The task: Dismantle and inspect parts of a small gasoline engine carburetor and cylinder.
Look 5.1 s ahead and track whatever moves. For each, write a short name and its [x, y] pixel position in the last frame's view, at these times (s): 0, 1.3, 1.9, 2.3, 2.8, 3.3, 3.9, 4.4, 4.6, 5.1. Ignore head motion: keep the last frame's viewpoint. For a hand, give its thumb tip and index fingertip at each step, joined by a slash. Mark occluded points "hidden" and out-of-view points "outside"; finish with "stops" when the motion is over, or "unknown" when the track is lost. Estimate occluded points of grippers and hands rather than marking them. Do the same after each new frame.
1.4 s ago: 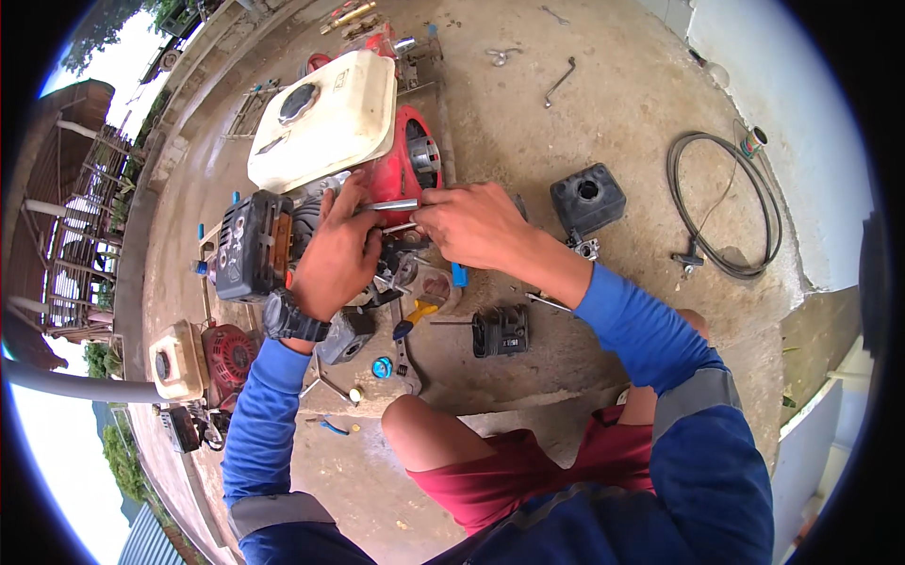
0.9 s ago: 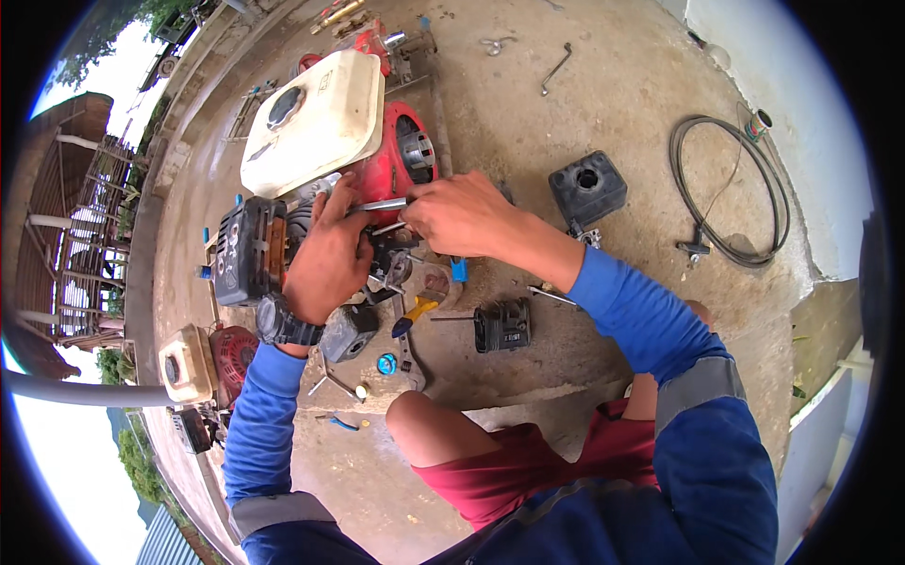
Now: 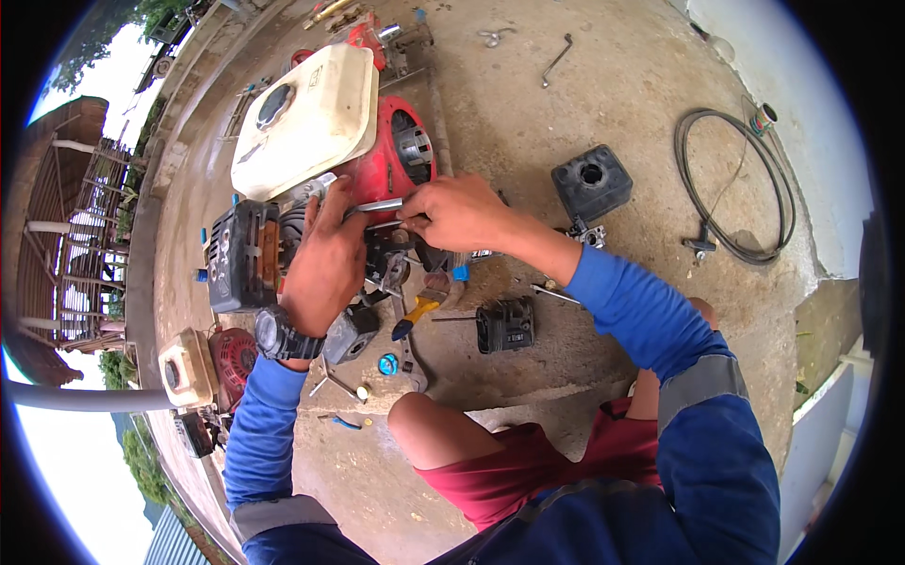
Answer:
black air cleaner base with intake elbow: hidden hidden [409, 243] [409, 243] [409, 243] [410, 229] [421, 226] [437, 222] [439, 227] [440, 230]
left hand: [353, 236]/[367, 215] [353, 244]/[369, 216] [457, 259]/[444, 251] [459, 247]/[453, 239] [455, 244]/[454, 235] [451, 256]/[448, 247] [363, 248]/[367, 224] [357, 239]/[361, 229] [354, 238]/[359, 227] [349, 242]/[356, 227]
right hand: [423, 222]/[413, 225] [411, 220]/[420, 217] [408, 215]/[411, 193] [411, 212]/[416, 189] [459, 214]/[459, 156] [465, 244]/[464, 187] [463, 241]/[466, 186] [460, 248]/[466, 200] [458, 255]/[470, 211] [449, 261]/[467, 224]

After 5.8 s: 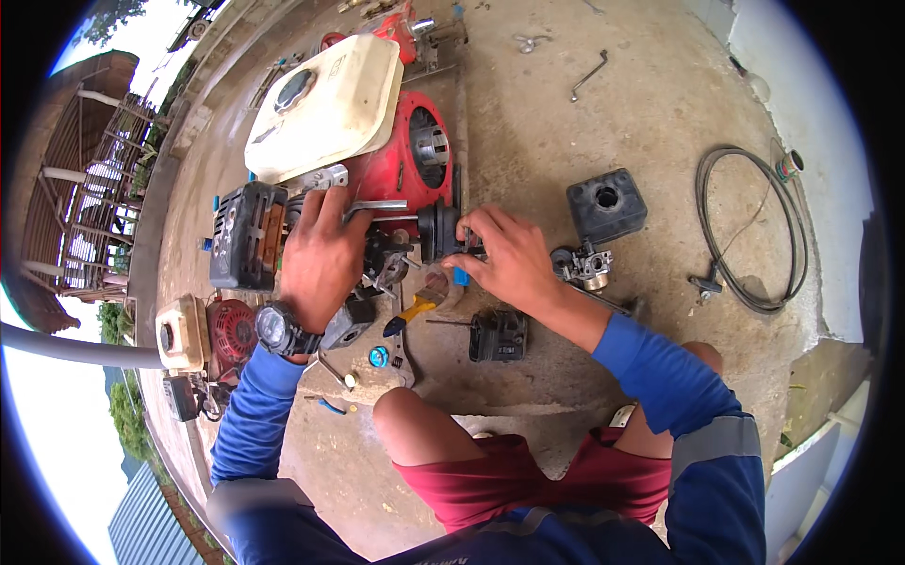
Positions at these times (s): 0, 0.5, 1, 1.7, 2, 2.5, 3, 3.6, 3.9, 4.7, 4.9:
black plastic air cleaner cover: [607, 205] [607, 205] [607, 205] [607, 205] [607, 205] [607, 205] [594, 210] [502, 224] [491, 233] [494, 238] [496, 240]
black air cleaner base with intake elbow: [443, 232] [442, 235] [441, 223] [440, 220] [439, 216] [443, 213] [449, 209] [445, 205] [444, 206] [454, 209] [453, 212]
left hand: [351, 229]/[364, 212] [349, 234]/[360, 214] [351, 229]/[365, 209] [475, 265]/[464, 249] [455, 238]/[445, 225] [462, 232]/[450, 225] [453, 233]/[439, 219] [442, 230]/[434, 216] [446, 230]/[433, 213] [455, 230]/[440, 220] [455, 231]/[438, 219]
right hand: [449, 259]/[471, 230] [448, 262]/[467, 226] [450, 252]/[467, 224] [458, 245]/[472, 215] [470, 233]/[476, 204] [474, 228]/[477, 186] [624, 242]/[600, 171] [525, 245]/[521, 177] [507, 257]/[510, 187] [502, 270]/[501, 182] [505, 264]/[493, 195]

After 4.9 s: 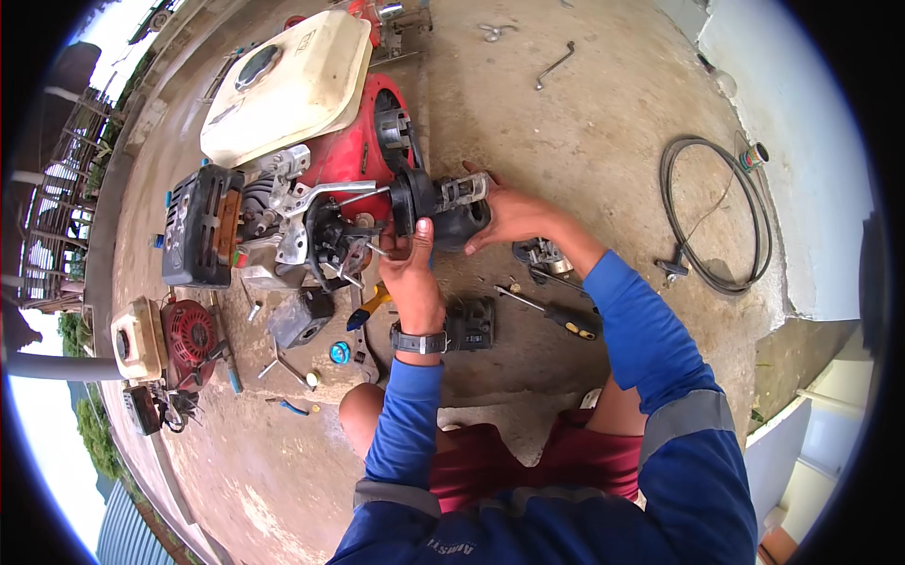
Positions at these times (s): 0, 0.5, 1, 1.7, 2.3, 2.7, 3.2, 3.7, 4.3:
black spark plug cap with ignition lead: [330, 284] [330, 284] [330, 284] [304, 307] [208, 219] [213, 179] [201, 200] [384, 186] [374, 200]
left hand: [420, 216]/[401, 205] [431, 220]/[398, 211] [417, 302]/[386, 289] [315, 305]/[305, 297] [239, 254]/[240, 219] [228, 203]/[236, 172] [217, 231]/[217, 188] [336, 288]/[314, 275] [339, 265]/[318, 259]
right hand: [469, 250]/[455, 181] [477, 240]/[481, 145] [535, 194]/[523, 129] [510, 180]/[505, 142] [507, 182]/[499, 145] [507, 185]/[497, 146] [494, 162]/[487, 134] [380, 194]/[382, 181] [368, 202]/[360, 182]

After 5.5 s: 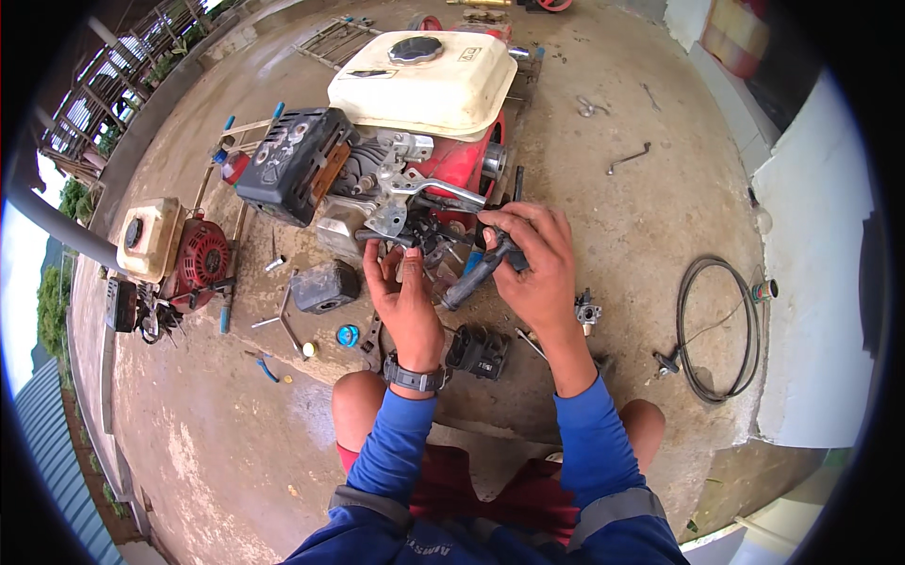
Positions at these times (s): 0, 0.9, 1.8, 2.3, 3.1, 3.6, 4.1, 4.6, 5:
black spark plug cap with ignition lead: [484, 268] [551, 164] [500, 272] stops
left hand: [409, 251]/[374, 235] [414, 253]/[382, 237] [415, 253]/[399, 238] [422, 244]/[413, 234] [421, 243]/[417, 226] [422, 240]/[420, 230] stops
right hand: [492, 235]/[488, 212] [502, 158]/[501, 148] [503, 187]/[487, 165] [433, 197]/[426, 192] [435, 203]/[435, 200] [441, 198]/[427, 197] [442, 204]/[434, 203] [439, 205]/[433, 202] [433, 208]/[430, 202]

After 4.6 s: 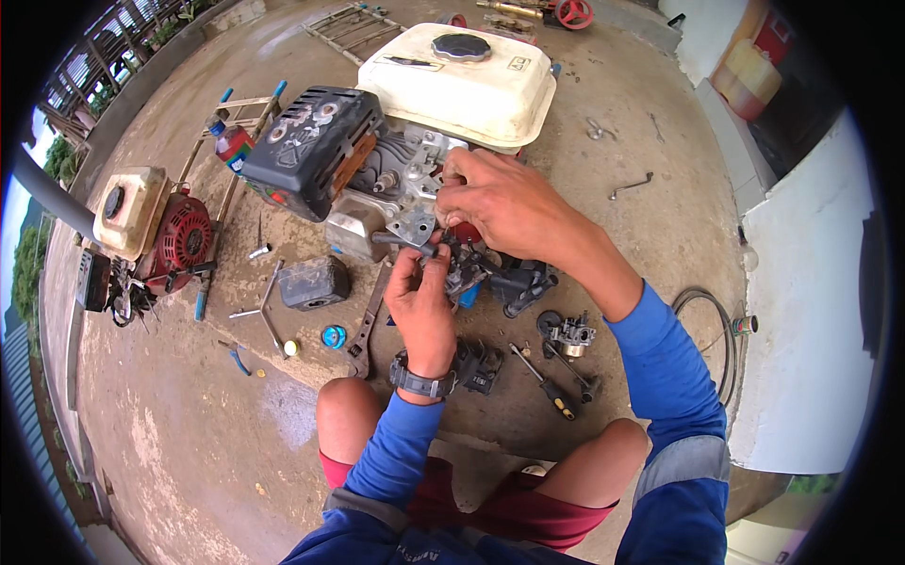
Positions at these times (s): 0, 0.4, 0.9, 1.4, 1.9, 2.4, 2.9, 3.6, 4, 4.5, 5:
metal carburetor: [460, 263] [460, 263] [460, 263] [460, 263] [460, 263] [460, 263] [460, 263] [460, 268] [466, 285] [482, 288] [485, 292]
left hand: [441, 250]/[436, 238] [440, 250]/[440, 239] [441, 250]/[439, 234] [440, 251]/[440, 236] [442, 252]/[441, 238] [444, 253]/[443, 239] [442, 252]/[442, 237] [449, 276]/[431, 249] [467, 293]/[423, 250] [470, 295]/[409, 248] [467, 303]/[414, 258]
right hand: [462, 214]/[457, 211] [455, 216]/[453, 210] [456, 218]/[453, 212] [461, 224]/[460, 221] [470, 227]/[467, 215] [474, 223]/[457, 213] [471, 216]/[450, 202] [480, 219]/[464, 209] [513, 249]/[492, 222] [543, 265]/[532, 243] [521, 292]/[516, 267]

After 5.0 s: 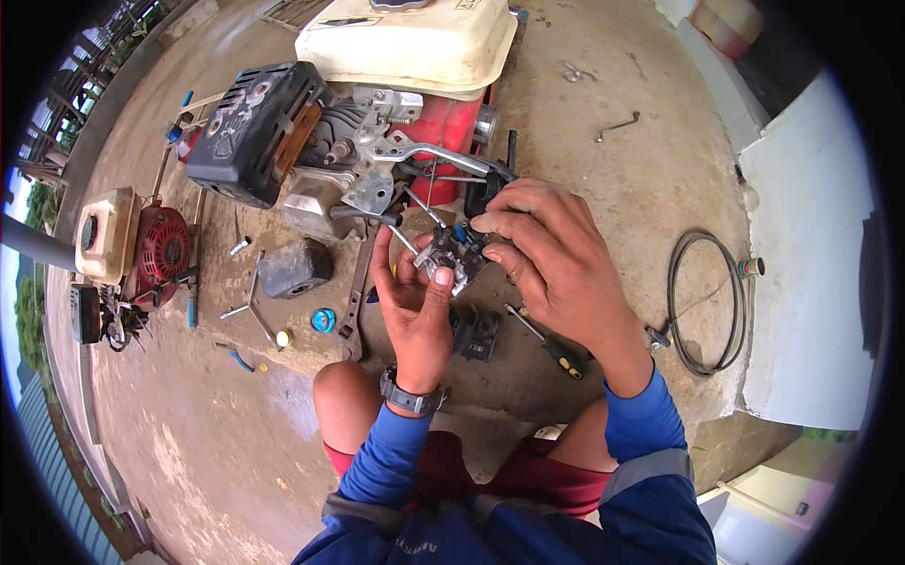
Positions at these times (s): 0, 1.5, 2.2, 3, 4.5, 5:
metal carburetor: [451, 256] [446, 259] [449, 259] [473, 350] [499, 329] [504, 328]
left hand: [444, 267]/[383, 225] [442, 255]/[455, 226] [444, 253]/[458, 227] [485, 380]/[478, 303] [411, 209]/[408, 187] [396, 202]/[395, 186]
right hand: [501, 249]/[490, 222] [468, 254]/[475, 210] [475, 253]/[483, 221] [510, 372]/[494, 341] [523, 335]/[513, 313] [525, 334]/[513, 318]

